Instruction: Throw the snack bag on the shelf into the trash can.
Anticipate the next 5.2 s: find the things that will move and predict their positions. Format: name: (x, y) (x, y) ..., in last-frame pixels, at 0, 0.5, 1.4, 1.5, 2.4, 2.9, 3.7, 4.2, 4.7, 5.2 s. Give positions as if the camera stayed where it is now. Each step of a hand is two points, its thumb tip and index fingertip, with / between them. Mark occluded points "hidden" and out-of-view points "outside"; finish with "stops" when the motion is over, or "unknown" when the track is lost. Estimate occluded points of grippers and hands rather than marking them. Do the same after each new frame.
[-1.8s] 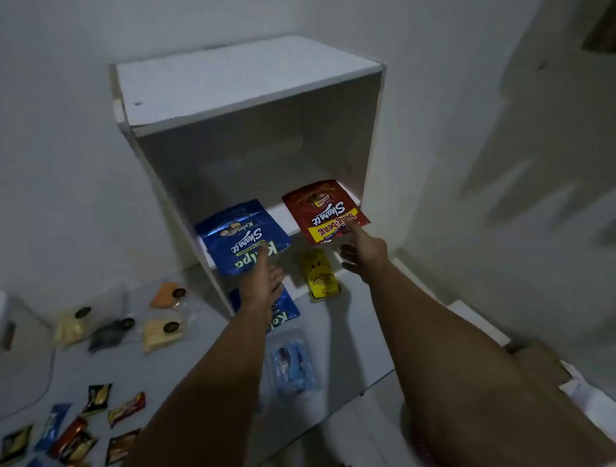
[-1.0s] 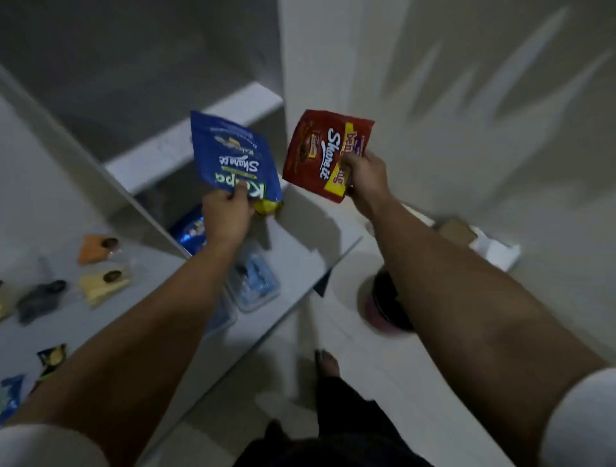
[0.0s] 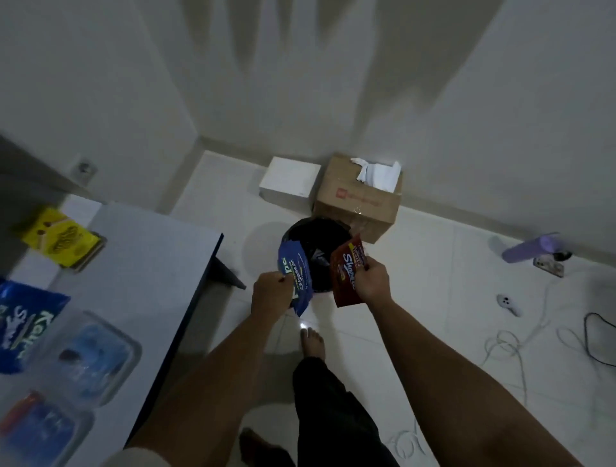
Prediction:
blue Kalpa snack pouch: (296, 274) (318, 262) hidden hidden hidden (317, 260) stops
red Share It snack pouch: (348, 272) (332, 260) (309, 266) stops
blue Kalpa snack pouch: (21, 323) (21, 323) (21, 323) (21, 323) (21, 323) (21, 323) outside outside (161, 277) (303, 264)
yellow snack box: (62, 238) (62, 238) (62, 238) (62, 238) (62, 238) (62, 238) (92, 238) (113, 221) (258, 228) (350, 258)
left hand: (290, 278)/(288, 295) (318, 241)/(318, 249) (93, 309)/(92, 311) (47, 337)/(53, 338) (4, 332)/outside (18, 334)/outside outside outside (141, 290)/(145, 281) (290, 266)/(293, 261)
right hand: (362, 270)/(355, 265) (346, 231)/(344, 227) (193, 260)/(202, 251) (161, 270)/(173, 258) (69, 242)/(94, 235) (28, 251)/(81, 231) (49, 242)/(76, 244) (61, 232)/(71, 233) (236, 269)/(245, 268) (370, 272)/(376, 273)

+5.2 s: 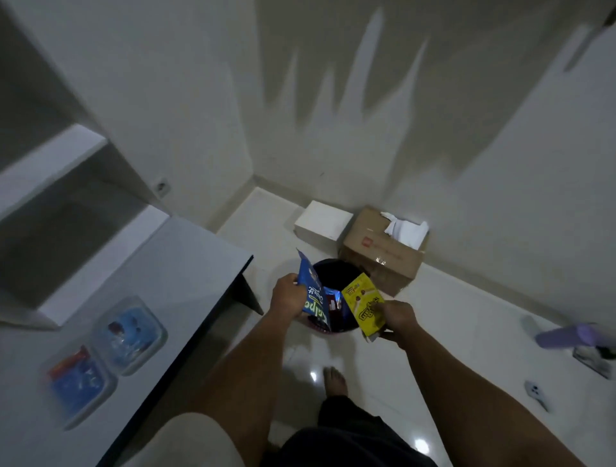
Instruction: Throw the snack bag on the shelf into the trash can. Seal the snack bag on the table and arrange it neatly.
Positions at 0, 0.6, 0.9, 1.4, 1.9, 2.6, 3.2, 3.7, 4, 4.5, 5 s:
blue Kalpa snack pouch: (313, 292) (343, 271) (344, 269) hidden hidden hidden hidden hidden hidden hidden hidden
yellow snack box: (365, 304) (350, 307) (332, 312) (332, 312) hidden hidden hidden hidden hidden hidden hidden
left hand: (301, 291)/(305, 288) (337, 271)/(336, 276) (326, 271)/(324, 283) (204, 334)/(209, 340) outside outside outside outside outside outside outside
right hand: (370, 310)/(375, 312) (372, 278)/(376, 286) (361, 276)/(365, 278) (270, 313)/(275, 307) (49, 455)/(56, 447) outside outside outside outside outside outside

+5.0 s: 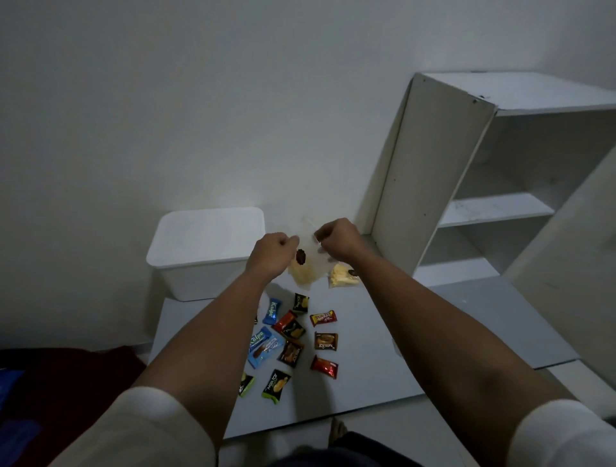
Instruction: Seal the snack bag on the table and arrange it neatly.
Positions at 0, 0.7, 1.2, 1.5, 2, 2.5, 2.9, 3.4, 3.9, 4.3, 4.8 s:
clear bag of pale yellow snack sticks: (304, 264) (291, 271) (292, 272) (290, 270) (290, 274) (282, 277) (291, 286) (309, 284) (355, 266) (373, 263) (382, 271)
left hand: (294, 240)/(293, 254) (280, 215)/(285, 229) (283, 211)/(288, 223) (289, 213)/(294, 227) (288, 219)/(291, 233) (284, 227)/(283, 237) (293, 240)/(292, 246) (305, 238)/(305, 241) (340, 222)/(342, 229) (358, 216)/(362, 230) (375, 223)/(380, 236)
right hand: (326, 249)/(316, 242) (306, 211)/(306, 221) (313, 220)/(315, 218) (306, 222)/(306, 225) (300, 224)/(300, 228) (296, 231)/(299, 235) (307, 242)/(310, 245) (329, 239)/(327, 242) (374, 220)/(371, 225) (398, 220)/(393, 224) (397, 231)/(399, 234)

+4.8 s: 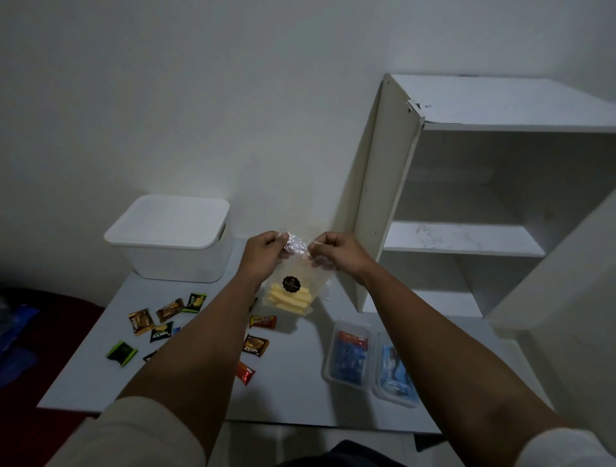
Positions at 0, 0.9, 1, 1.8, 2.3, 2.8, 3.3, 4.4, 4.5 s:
clear bag of pale yellow snack sticks: (291, 286) (293, 282) (293, 283) (307, 280) (310, 285) (298, 285) (266, 279) (243, 270) (236, 267)
left hand: (285, 235)/(288, 249) (293, 230)/(296, 243) (298, 233)/(298, 243) (301, 235)/(301, 241) (308, 237)/(311, 246) (299, 232)/(301, 248) (269, 228)/(265, 245) (245, 234)/(248, 237) (242, 231)/(246, 235)
right hand: (309, 247)/(312, 250) (314, 244)/(320, 248) (316, 244)/(322, 249) (332, 241)/(332, 243) (323, 246)/(326, 251) (315, 244)/(319, 251) (296, 246)/(300, 256) (255, 241)/(254, 245) (251, 237)/(252, 240)

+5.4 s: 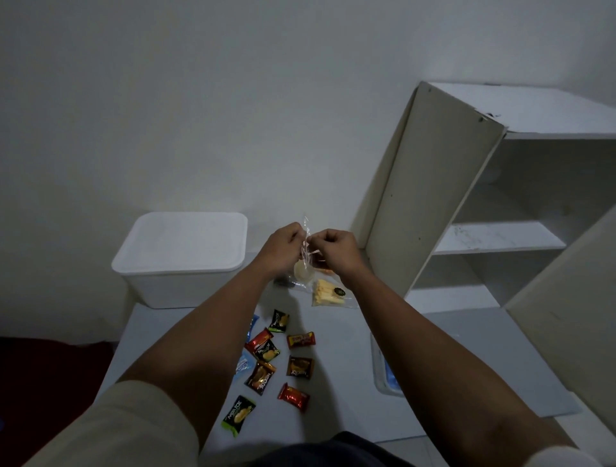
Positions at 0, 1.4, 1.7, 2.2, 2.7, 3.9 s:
clear bag of pale yellow snack sticks: (303, 267) (295, 271) (296, 262) (298, 264) (296, 253) (268, 234)
left hand: (302, 233)/(302, 246) (296, 241)/(300, 252) (289, 238)/(288, 231) (283, 235)/(287, 239) (284, 241)/(277, 242) (294, 280)/(289, 267)
right hand: (311, 240)/(309, 246) (308, 258)/(305, 256) (314, 252)/(311, 254) (323, 228)/(323, 229) (312, 248)/(307, 251) (326, 273)/(330, 278)

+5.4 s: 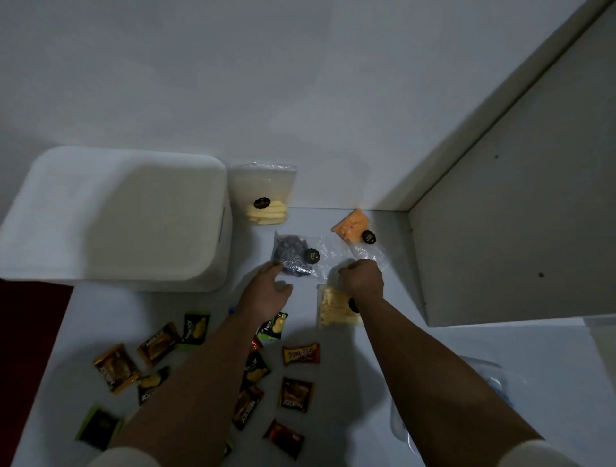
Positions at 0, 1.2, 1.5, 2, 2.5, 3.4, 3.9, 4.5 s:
clear bag of dark snacks: (297, 255) (297, 317) (300, 330) (293, 315) (265, 327) (289, 356) (293, 355) (298, 343)
left hand: (290, 286)/(286, 268) (301, 325)/(302, 344) (286, 367)/(266, 375) (264, 306)/(273, 279) (270, 307)/(262, 333) (290, 362)/(285, 406) (289, 360)/(283, 402) (272, 349)/(275, 362)
right hand: (343, 270)/(348, 272) (321, 338)/(308, 322) (335, 333)/(330, 316) (315, 307)/(304, 313) (307, 338)/(305, 325) (321, 382)/(322, 383) (337, 381)/(347, 394) (355, 360)/(348, 380)

